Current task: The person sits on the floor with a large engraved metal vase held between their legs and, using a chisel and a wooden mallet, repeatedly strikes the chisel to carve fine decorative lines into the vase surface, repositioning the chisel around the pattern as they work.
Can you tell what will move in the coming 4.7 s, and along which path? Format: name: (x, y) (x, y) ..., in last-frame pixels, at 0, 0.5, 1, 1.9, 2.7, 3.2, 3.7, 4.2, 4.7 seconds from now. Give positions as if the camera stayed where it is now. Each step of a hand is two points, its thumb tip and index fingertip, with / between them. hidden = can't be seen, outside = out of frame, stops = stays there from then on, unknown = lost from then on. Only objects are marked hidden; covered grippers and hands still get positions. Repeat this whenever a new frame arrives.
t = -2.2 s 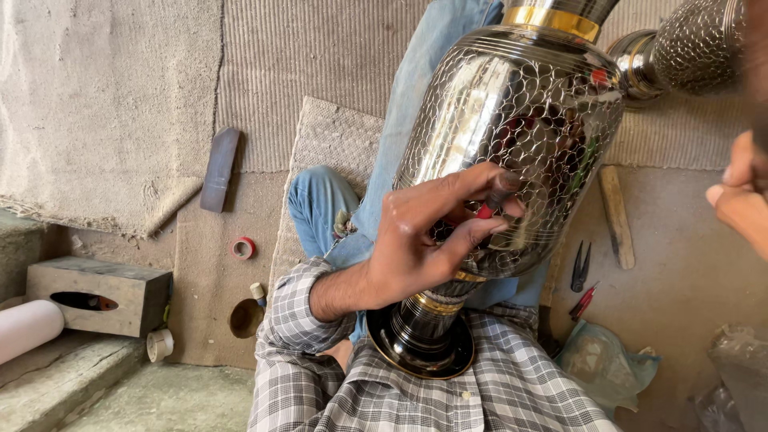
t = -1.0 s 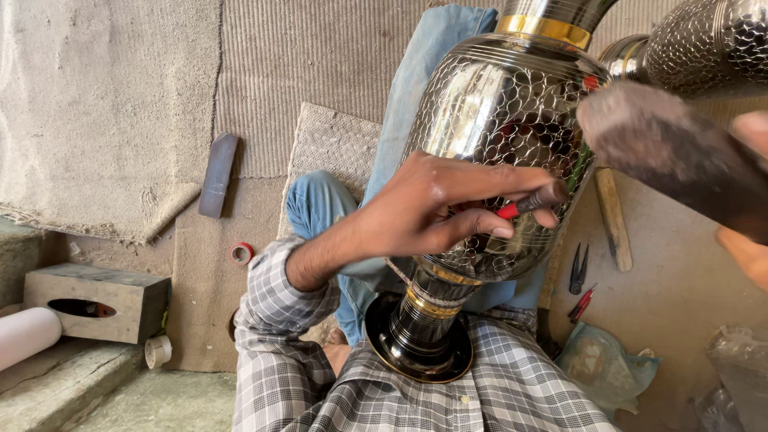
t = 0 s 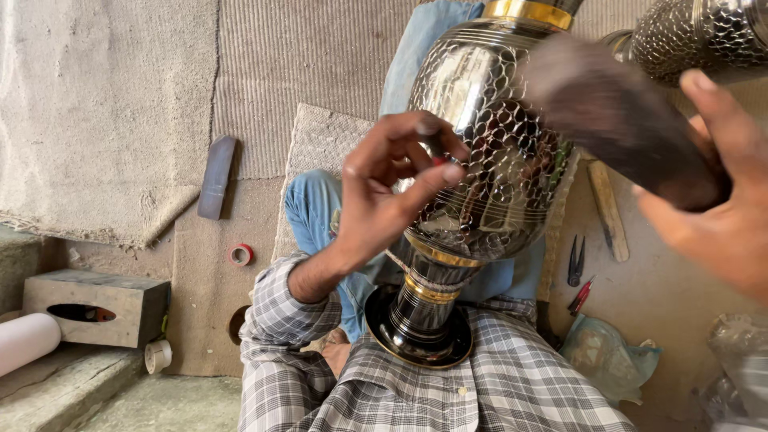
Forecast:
metal chisel with red band: (434, 146) (534, 166) (542, 205) (548, 230) (540, 258) (567, 236) (555, 228) (549, 258) (548, 260)
dark wooden mallet: (624, 122) (596, 304) (674, 310) (628, 252) (623, 292) (626, 333) (656, 281) (611, 282) (662, 312)
left hand: (458, 175)/(453, 131) (518, 196)/(560, 140) (519, 224)/(584, 194) (517, 240)/(589, 225) (512, 255)/(580, 268) (539, 239)/(609, 242) (522, 236)/(597, 221) (517, 259)/(585, 265) (519, 259)/(585, 270)
right hand: (651, 191)/(683, 99) (480, 264)/(564, 246) (624, 294)/(701, 297) (590, 279)/(668, 261) (603, 282)/(632, 284) (569, 286)/(595, 293) (573, 286)/(654, 287) (578, 286)/(658, 304) (587, 281)/(623, 285)

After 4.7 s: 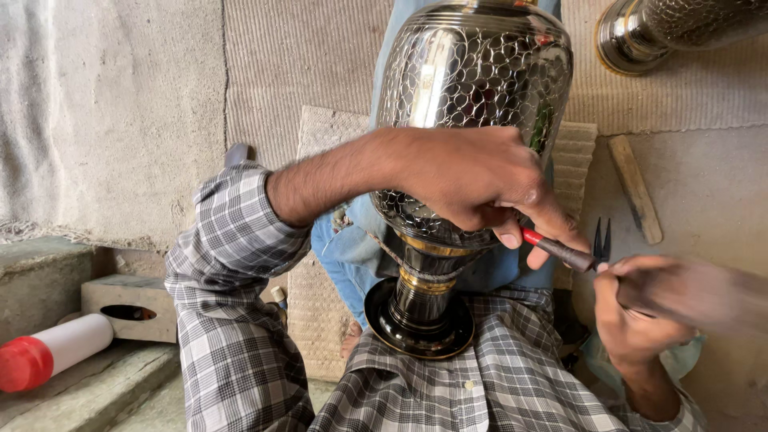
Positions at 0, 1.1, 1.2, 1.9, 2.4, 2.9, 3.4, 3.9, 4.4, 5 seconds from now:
metal chisel with red band: (552, 246) (488, 182) (480, 173) (439, 171) (468, 164) (533, 195) (502, 168) (453, 171) (432, 166) (483, 163)
dark wooden mallet: (696, 296) (601, 160) (618, 104) (531, 79) (576, 115) (730, 236) (751, 148) (585, 67) (559, 69) (626, 92)
left hand: (523, 246)/(591, 255) (476, 196)/(496, 149) (479, 188)/(490, 141) (461, 186)/(434, 149) (474, 184)/(468, 133) (515, 216)/(561, 171) (490, 195)/(505, 142) (465, 190)/(453, 157) (457, 182)/(425, 145) (486, 192)/(487, 134)
right hand: (611, 266)/(651, 269) (657, 185)/(676, 131) (663, 167)/(665, 98) (692, 110)/(591, 58) (688, 138)/(627, 73) (696, 202)/(714, 199) (691, 175)/(713, 173) (673, 161)/(605, 77) (703, 98)/(603, 52) (719, 140)/(645, 87)

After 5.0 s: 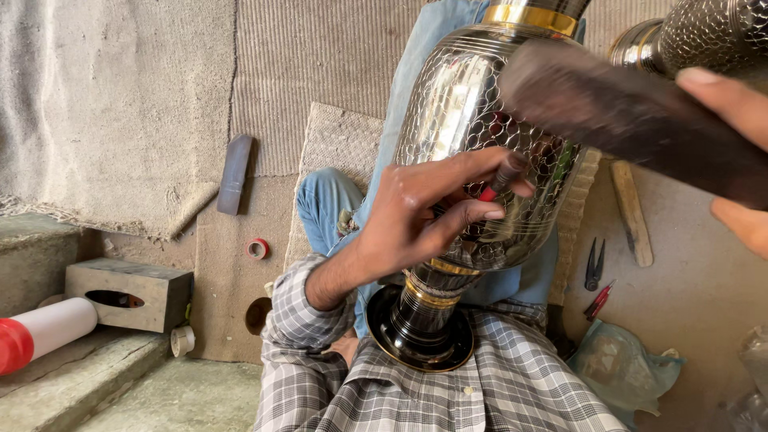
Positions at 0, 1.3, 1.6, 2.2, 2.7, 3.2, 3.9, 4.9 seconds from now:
metal chisel with red band: (498, 182) (469, 159) (509, 165) (543, 207) (556, 258) (543, 280) (558, 236) (473, 193)
dark wooden mallet: (636, 120) (611, 113) (718, 263) (689, 342) (711, 347) (614, 310) (708, 280) (633, 111)
left hand: (498, 210)/(507, 155) (483, 183)/(473, 130) (506, 202)/(519, 134) (527, 224)/(576, 190) (529, 255)/(601, 253) (523, 265)/(584, 287) (518, 228)/(603, 225) (482, 204)/(480, 161)
right hand: (719, 176)/(656, 118) (691, 172)/(697, 86) (659, 299)/(713, 206) (699, 315)/(714, 323) (634, 296)/(664, 302) (609, 300)/(640, 302) (640, 291)/(678, 291) (678, 196)/(691, 189)

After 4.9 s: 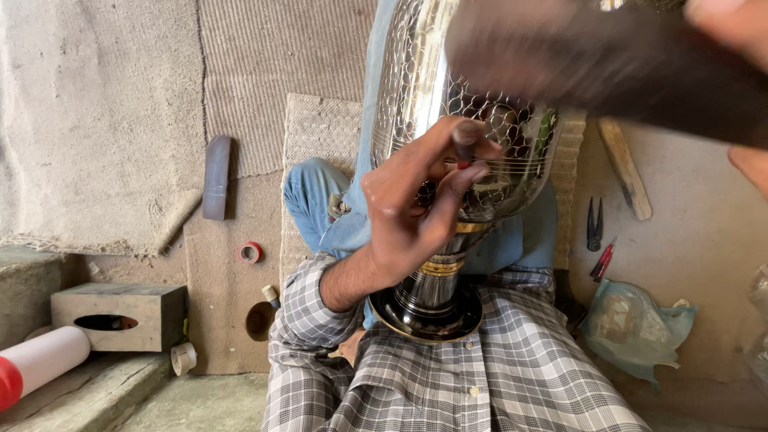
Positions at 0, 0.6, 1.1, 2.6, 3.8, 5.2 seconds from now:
metal chisel with red band: (464, 151) (459, 155) (529, 149) (516, 121) (508, 141) (549, 176)
dark wooden mallet: (612, 66) (604, 110) hidden (687, 166) (726, 141) (763, 200)
left hand: (475, 163)/(468, 113) (472, 162)/(446, 116) (513, 181)/(552, 122) (513, 157)/(544, 94) (507, 165)/(510, 109) (528, 200)/(568, 160)
right hand: (668, 145)/(680, 136) (682, 138)/(691, 136) (739, 230)/(738, 235) (674, 221)/(742, 175) (674, 210)/(683, 216) (710, 212)/(703, 204)

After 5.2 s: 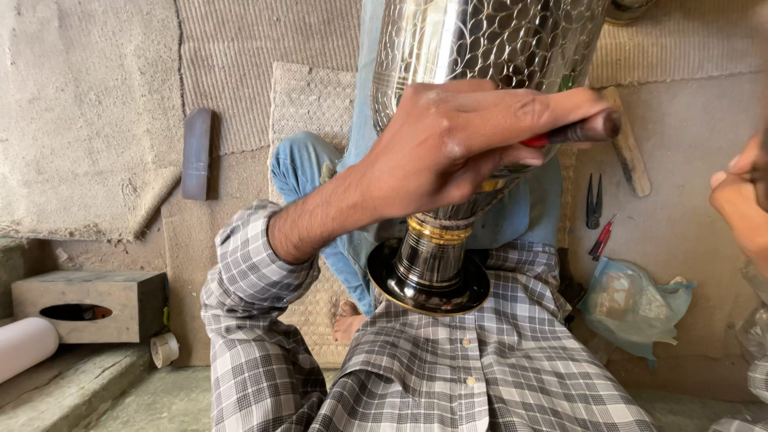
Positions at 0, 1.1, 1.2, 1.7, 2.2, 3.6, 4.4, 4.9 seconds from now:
metal chisel with red band: (564, 133) (562, 208) (570, 186) (575, 103) (578, 167) (469, 115) (530, 99) (546, 121)
dark wooden mallet: (761, 174) (706, 258) (686, 209) (627, 261) (691, 288) (588, 56) (675, 40) (660, 111)
left hand: (538, 163)/(588, 111) (520, 193)/(601, 186) (537, 168)/(622, 154) (552, 139)/(624, 66) (539, 179)/(631, 154) (479, 125)/(464, 71) (516, 125)/(537, 57) (531, 148)/(573, 86)
right hand: (708, 188)/(700, 180) (652, 216)/(675, 221) (623, 221)/(653, 216) (515, 227)/(609, 196) (664, 264)/(729, 268) (552, 47)/(563, 40) (637, 117)/(645, 113) (681, 178)/(685, 177)

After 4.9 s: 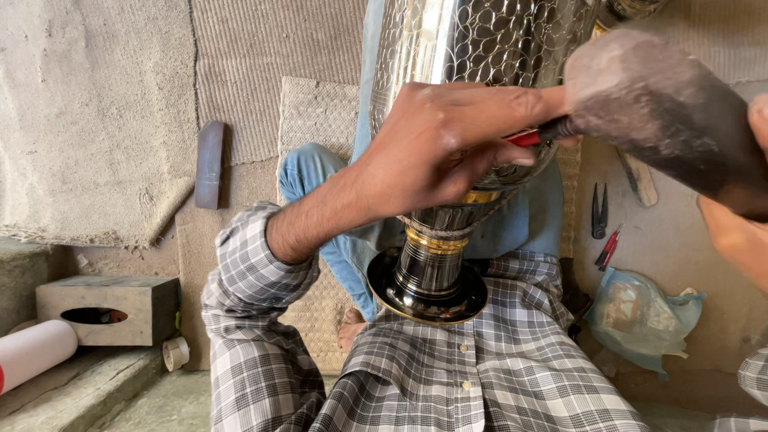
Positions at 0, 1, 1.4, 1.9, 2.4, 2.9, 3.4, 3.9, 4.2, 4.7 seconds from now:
metal chisel with red band: (540, 134) (571, 185) (545, 137) (481, 129) (514, 136) (550, 144) (579, 180) (565, 218) (576, 193) (558, 218)
dark wooden mallet: (666, 120) (673, 211) (673, 136) (636, 68) (577, 123) (639, 173) (730, 247) (673, 253) (706, 254) (720, 286)
left hand: (527, 160)/(564, 101) (531, 185)/(607, 163) (518, 158)/(555, 114) (478, 148)/(481, 112) (460, 154)/(438, 134) (530, 174)/(555, 128) (539, 181)/(619, 156) (537, 216)/(614, 219) (536, 204)/(624, 190) (530, 221)/(602, 224)
right hand: (689, 187)/(693, 186) (640, 207)/(665, 212) (689, 191)/(716, 175) (597, 97)/(610, 79) (662, 157)/(675, 145) (707, 231)/(718, 223) (670, 231)/(681, 236) (641, 228)/(689, 227) (637, 228)/(652, 229) (644, 229)/(712, 236)

